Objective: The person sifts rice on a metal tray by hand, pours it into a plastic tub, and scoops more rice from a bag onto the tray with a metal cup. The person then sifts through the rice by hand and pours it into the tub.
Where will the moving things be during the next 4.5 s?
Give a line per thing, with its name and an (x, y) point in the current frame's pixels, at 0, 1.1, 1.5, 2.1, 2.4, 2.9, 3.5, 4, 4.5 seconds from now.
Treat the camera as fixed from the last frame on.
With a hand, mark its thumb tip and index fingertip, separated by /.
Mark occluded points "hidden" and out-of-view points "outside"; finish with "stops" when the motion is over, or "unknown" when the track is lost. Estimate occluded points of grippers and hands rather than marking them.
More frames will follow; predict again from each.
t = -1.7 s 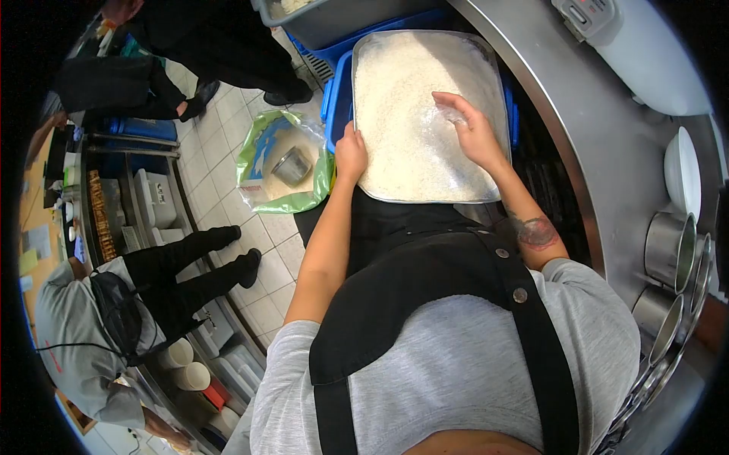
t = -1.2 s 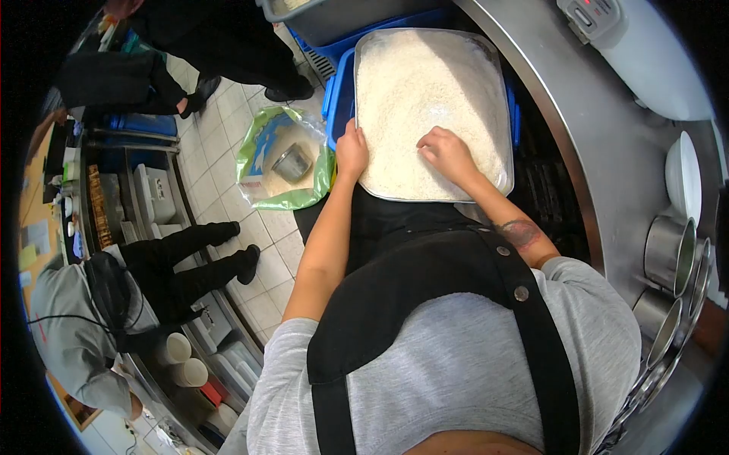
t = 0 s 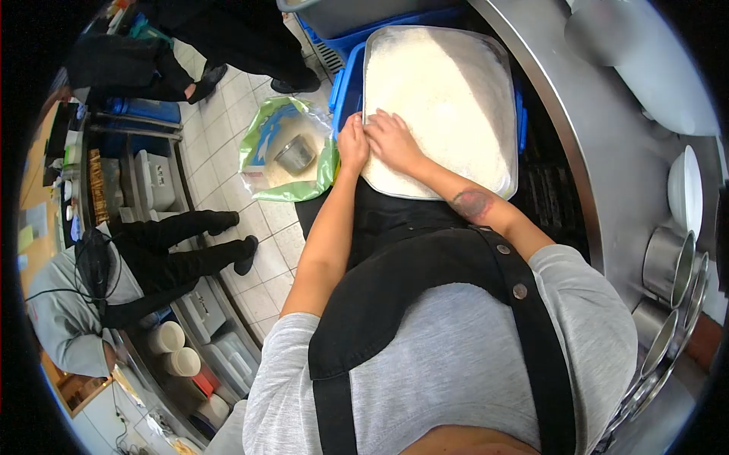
right hand: (371, 140)/(368, 128) (439, 111)/(424, 97) (408, 161)/(405, 153) (431, 106)/(433, 98) (432, 129)/(417, 119) (392, 163)/(390, 155) (462, 143)/(474, 123) (408, 144)/(410, 118) (427, 161)/(419, 152)

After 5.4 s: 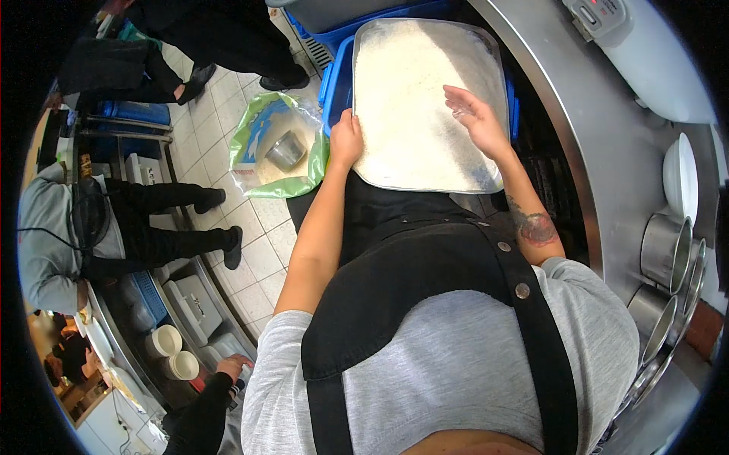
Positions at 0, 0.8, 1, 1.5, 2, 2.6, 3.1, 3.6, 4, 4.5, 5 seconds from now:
right hand: (457, 114)/(444, 91) (448, 126)/(447, 121) (412, 141)/(412, 132) (417, 96)/(416, 89) (443, 117)/(431, 107) (438, 107)/(436, 97) (449, 133)/(449, 119) (450, 87)/(453, 77) (426, 119)/(413, 112) (400, 121)/(392, 107) (384, 63)/(374, 56)

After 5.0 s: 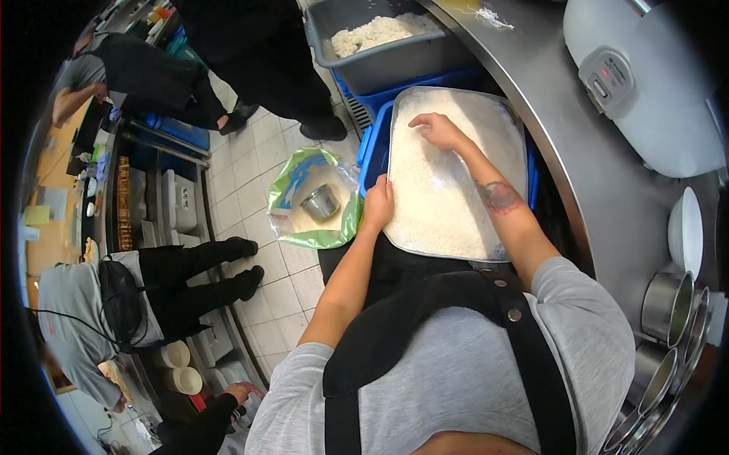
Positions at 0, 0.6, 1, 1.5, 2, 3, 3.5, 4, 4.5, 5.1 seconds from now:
right hand: (419, 134)/(410, 126) (443, 183)/(435, 173) (472, 130)/(468, 127) (456, 186)/(456, 173) (461, 121)/(463, 112) (434, 106)/(429, 100) (454, 140)/(443, 131) (468, 106)/(467, 103) (457, 152)/(455, 142) (453, 118)/(458, 105)

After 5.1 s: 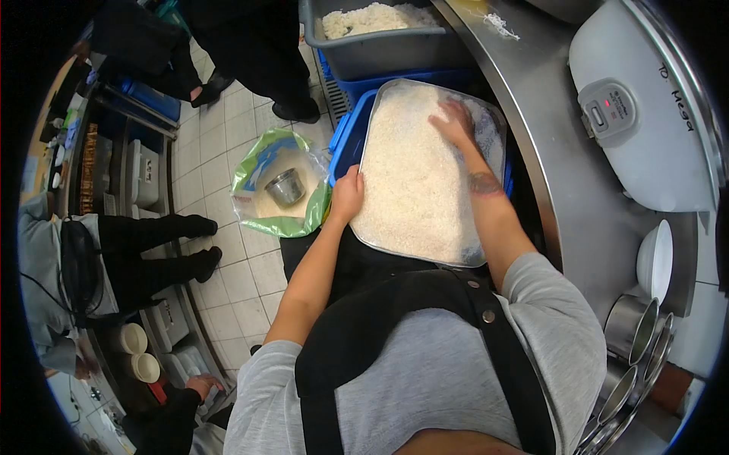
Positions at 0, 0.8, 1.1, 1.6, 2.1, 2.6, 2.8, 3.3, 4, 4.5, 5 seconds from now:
right hand: (435, 116)/(442, 104) (440, 163)/(437, 149) (451, 179)/(452, 173) (461, 166)/(453, 165) (471, 161)/(463, 157) (443, 176)/(443, 164) (460, 144)/(460, 131) (455, 178)/(444, 165) (467, 171)/(456, 153) (424, 192)/(410, 178) (497, 177)/(501, 163)

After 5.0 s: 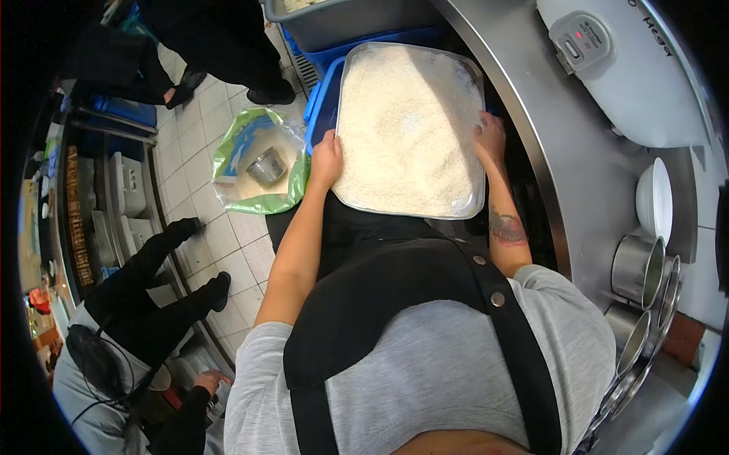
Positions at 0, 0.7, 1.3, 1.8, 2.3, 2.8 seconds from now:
rectangular metal tray: (410, 130) (402, 155) (397, 177) (404, 175) (396, 182) (392, 180)
left hand: (338, 137)/(336, 132) (322, 155)/(324, 152) (317, 152)/(322, 156) (317, 151)/(324, 154) (318, 167)/(323, 163) (316, 193)/(313, 172)
right hand: (478, 126)/(481, 111) (483, 166)/(490, 163) (477, 187)/(471, 186) (482, 189)/(477, 188) (469, 186)/(470, 180) (468, 183)/(462, 170)

